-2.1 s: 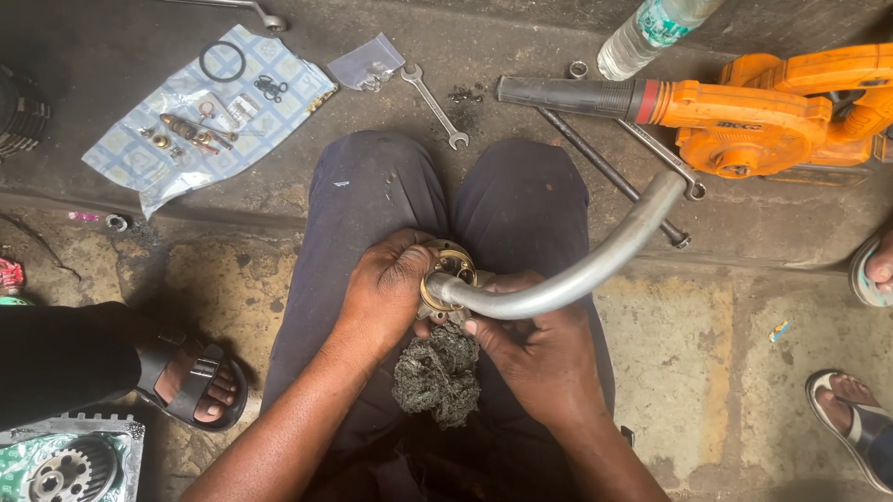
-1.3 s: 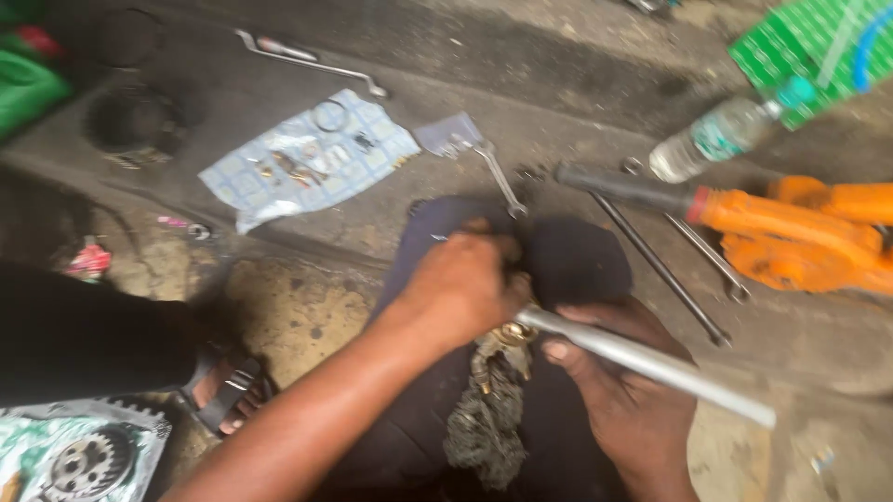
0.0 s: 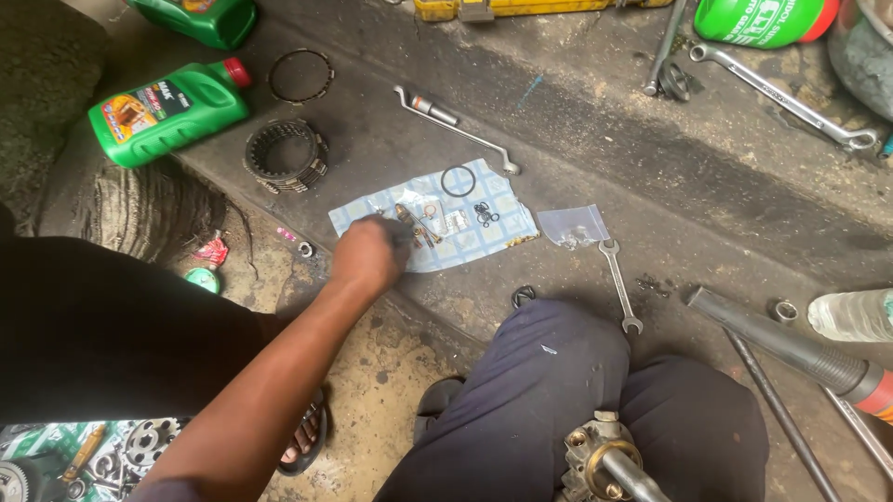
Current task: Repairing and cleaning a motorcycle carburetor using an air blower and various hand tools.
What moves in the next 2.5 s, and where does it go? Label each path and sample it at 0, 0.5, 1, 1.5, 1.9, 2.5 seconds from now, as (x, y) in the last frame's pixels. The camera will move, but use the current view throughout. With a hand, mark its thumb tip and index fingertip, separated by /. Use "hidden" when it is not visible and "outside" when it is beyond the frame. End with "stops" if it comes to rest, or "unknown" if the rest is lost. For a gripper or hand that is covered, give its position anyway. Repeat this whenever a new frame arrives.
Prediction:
small brass carburetor jet: hidden hidden (497, 445) outside outside outside
left hand: (403, 244)/(406, 236) (400, 228)/(405, 219) (476, 441)/(492, 418) outside outside outside

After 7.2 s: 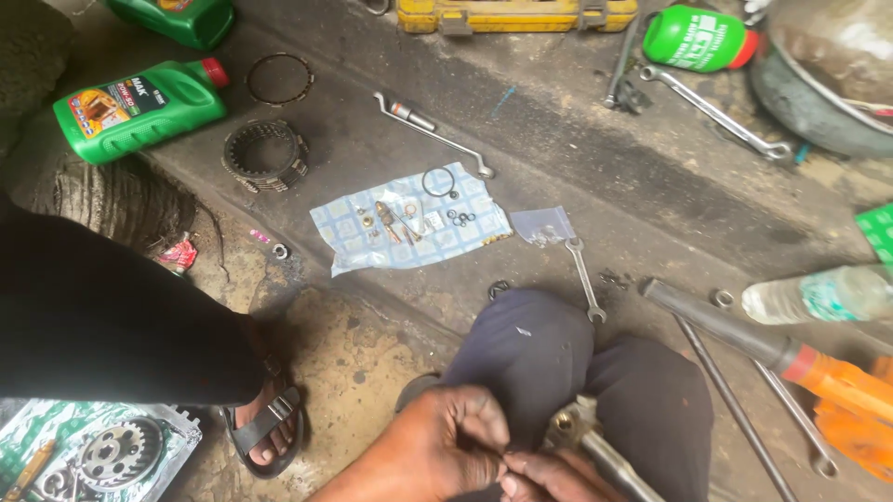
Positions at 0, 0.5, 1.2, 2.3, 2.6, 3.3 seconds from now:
carburetor with curved metal pipe: (583, 432) (565, 449) stops
small brass carburetor jet: hidden (489, 466) (489, 466) (493, 490) (492, 487) (500, 491)
left hand: (499, 463)/(494, 440) (487, 483)/(494, 470) (492, 483)/(491, 470) (488, 500)/(502, 491) (487, 495)/(498, 483) (488, 489)/(503, 492)

